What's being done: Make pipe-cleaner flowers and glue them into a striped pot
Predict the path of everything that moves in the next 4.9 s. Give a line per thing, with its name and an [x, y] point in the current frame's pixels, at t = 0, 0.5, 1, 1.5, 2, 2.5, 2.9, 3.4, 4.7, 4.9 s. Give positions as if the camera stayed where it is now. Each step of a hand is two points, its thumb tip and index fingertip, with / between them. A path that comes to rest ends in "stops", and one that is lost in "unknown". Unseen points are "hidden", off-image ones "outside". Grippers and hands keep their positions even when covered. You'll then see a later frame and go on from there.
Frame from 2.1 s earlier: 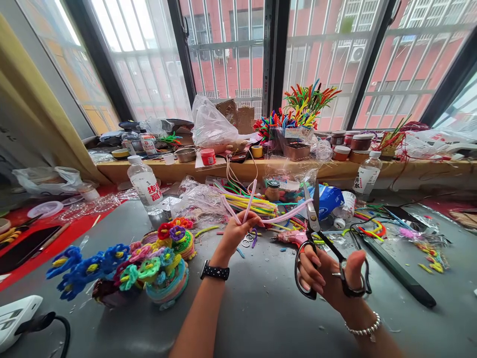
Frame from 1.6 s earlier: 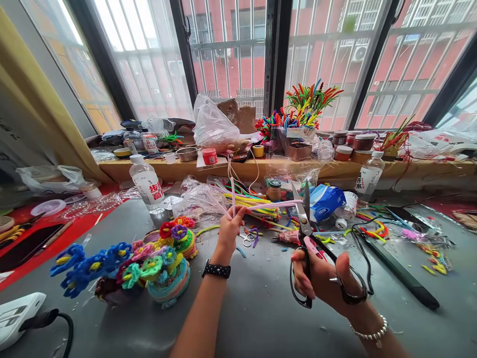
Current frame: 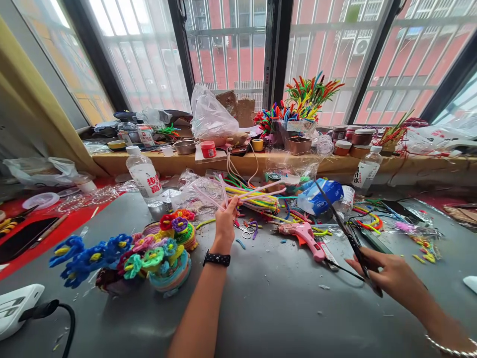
large black-handled scissors: [350, 237] [379, 271] [372, 270] stops
bunch of pale pink pipe cleaners: [234, 198] [233, 199] [233, 198] [252, 199] [280, 203] [283, 205] [274, 209] [263, 208] stops
left hand: [239, 197]/[238, 200] [237, 197]/[237, 200] [238, 198]/[238, 201] [245, 201]/[244, 205] [247, 207]/[248, 216] [249, 217]/[248, 209] [267, 217]/[268, 218] [244, 209]/[244, 211] [259, 208]/[257, 203] [259, 208]/[256, 199]
right hand: [347, 267]/[362, 274] [404, 302]/[398, 294] [386, 288]/[392, 288] [272, 199]/[268, 205] [284, 191]/[280, 201] [283, 191]/[278, 206] [270, 204]/[266, 214] [271, 205]/[269, 208] [276, 199]/[274, 197] [272, 203]/[271, 204]

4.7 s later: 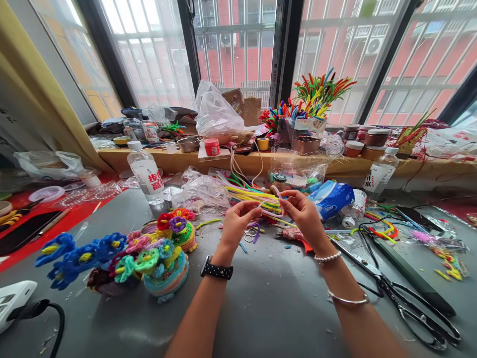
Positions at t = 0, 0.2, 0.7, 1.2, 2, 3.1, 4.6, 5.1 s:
left hand: [263, 210]/[261, 204] [263, 210]/[260, 199] [262, 209]/[262, 206] [257, 206]/[257, 207] [255, 205]/[255, 206] [258, 206]/[258, 205] [270, 219]/[269, 227] [263, 213]/[262, 220]
right hand: [281, 201]/[279, 198] [277, 205]/[275, 206] [271, 211]/[271, 213] [271, 211]/[270, 209] [271, 215]/[266, 213] [263, 214]/[257, 213] [282, 198]/[280, 200] [312, 189]/[310, 188]

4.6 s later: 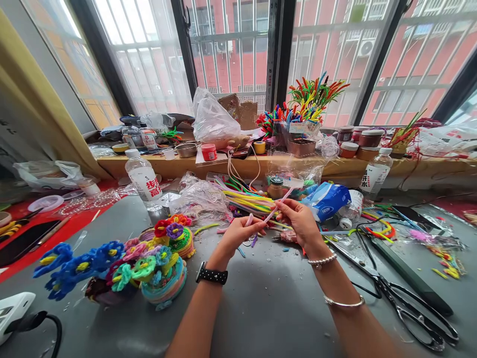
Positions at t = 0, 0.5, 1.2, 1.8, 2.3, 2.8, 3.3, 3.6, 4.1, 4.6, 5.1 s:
bunch of pale pink pipe cleaners: [265, 218] [259, 213] [265, 215] [257, 214] [259, 216] [256, 215] [258, 211] [255, 205] [243, 213] [241, 217] [260, 222]
left hand: [266, 223]/[266, 231] [259, 217]/[259, 224] [261, 220]/[263, 220] [260, 218]/[257, 208] [258, 216]/[255, 214] [254, 214]/[252, 212] [253, 212]/[252, 210] [245, 204]/[250, 204] [239, 207]/[247, 201] [240, 209]/[243, 203] [262, 218]/[263, 215]
right hand: [277, 202]/[276, 203] [307, 192]/[305, 190] [282, 199]/[280, 198] [268, 214]/[266, 215] [265, 219]/[262, 214] [268, 220]/[264, 220] [269, 212]/[266, 213] [275, 202]/[273, 205] [252, 226]/[243, 219] [247, 230]/[241, 226] [265, 218]/[263, 222]

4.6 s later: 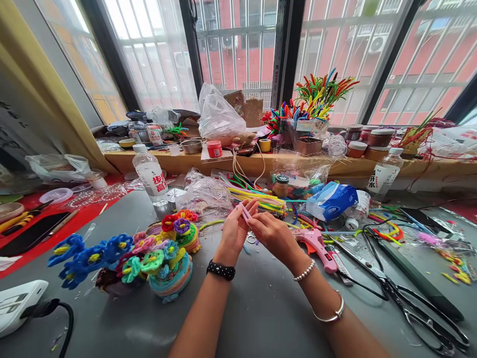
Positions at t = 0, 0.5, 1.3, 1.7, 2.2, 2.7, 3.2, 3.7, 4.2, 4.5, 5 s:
bunch of pale pink pipe cleaners: [247, 214] [266, 220] [268, 219] [269, 218] [266, 221] [270, 218] [270, 217] [268, 225] [267, 224] [272, 217] [266, 227]
left hand: [245, 206]/[249, 201] [268, 215]/[269, 212] [274, 222]/[270, 222] [273, 217]/[275, 221] [270, 217]/[272, 221] [274, 221]/[277, 224] [277, 226]/[279, 227] [271, 217]/[273, 222] [271, 219]/[271, 225] [276, 225]/[273, 232] [274, 222]/[274, 233]
right hand: [252, 227]/[247, 223] [271, 216]/[269, 220] [274, 214]/[268, 215] [272, 212]/[265, 209] [270, 213]/[263, 212] [272, 211]/[268, 212] [273, 211]/[269, 212] [269, 215]/[264, 215] [269, 213]/[264, 213] [275, 209]/[271, 208] [270, 218]/[264, 218]

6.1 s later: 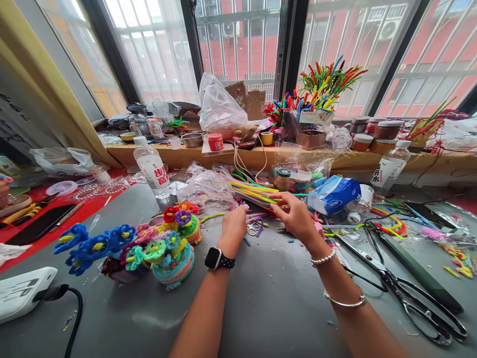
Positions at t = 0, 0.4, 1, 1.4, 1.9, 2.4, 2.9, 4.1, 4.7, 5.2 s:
bunch of pale pink pipe cleaners: [245, 208] [233, 202] [245, 201] [237, 199] [250, 202] [256, 203] [252, 200] [243, 198] [239, 200] [239, 199]
pale pink pipe cleaner: [255, 215] [252, 205] [269, 203] [264, 188] [290, 196] [292, 198] [284, 202] [267, 205] stops
left hand: [242, 220]/[247, 215] [242, 207]/[237, 206] [265, 209]/[248, 209] [256, 200]/[241, 206] [271, 210]/[253, 211] [275, 215]/[260, 212] [271, 209]/[262, 208] [261, 204]/[251, 206] [259, 203]/[243, 208] [259, 204]/[244, 209]
right hand: [273, 205]/[268, 198] [275, 201]/[275, 191] [281, 193]/[279, 196] [273, 203]/[273, 186] [292, 189]/[291, 192] [298, 187]/[295, 187] [288, 193]/[287, 191] [276, 208]/[273, 203] [275, 212]/[275, 207] [275, 211]/[278, 215]

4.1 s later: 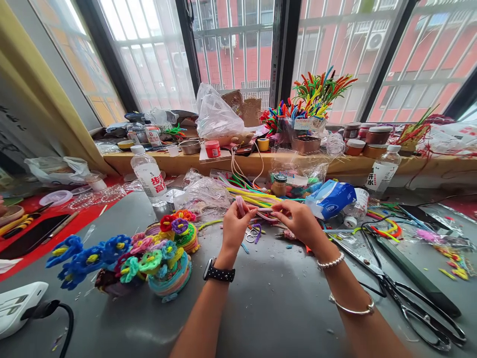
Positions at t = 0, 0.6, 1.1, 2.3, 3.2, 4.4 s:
bunch of pale pink pipe cleaners: [240, 205] [236, 207] [236, 206] [261, 212] [265, 214] [240, 210]
pale pink pipe cleaner: [265, 211] [264, 212] [263, 213] [271, 215] [268, 220] hidden
left hand: [258, 210]/[249, 212] [256, 210]/[241, 215] [256, 211]/[241, 216] [267, 212]/[272, 218] [273, 220]/[277, 224] [235, 220]/[243, 211]
right hand: [273, 214]/[270, 210] [272, 218]/[272, 214] [273, 217]/[275, 221] [274, 211]/[269, 209] [271, 211]/[262, 203] [276, 208]/[268, 206]

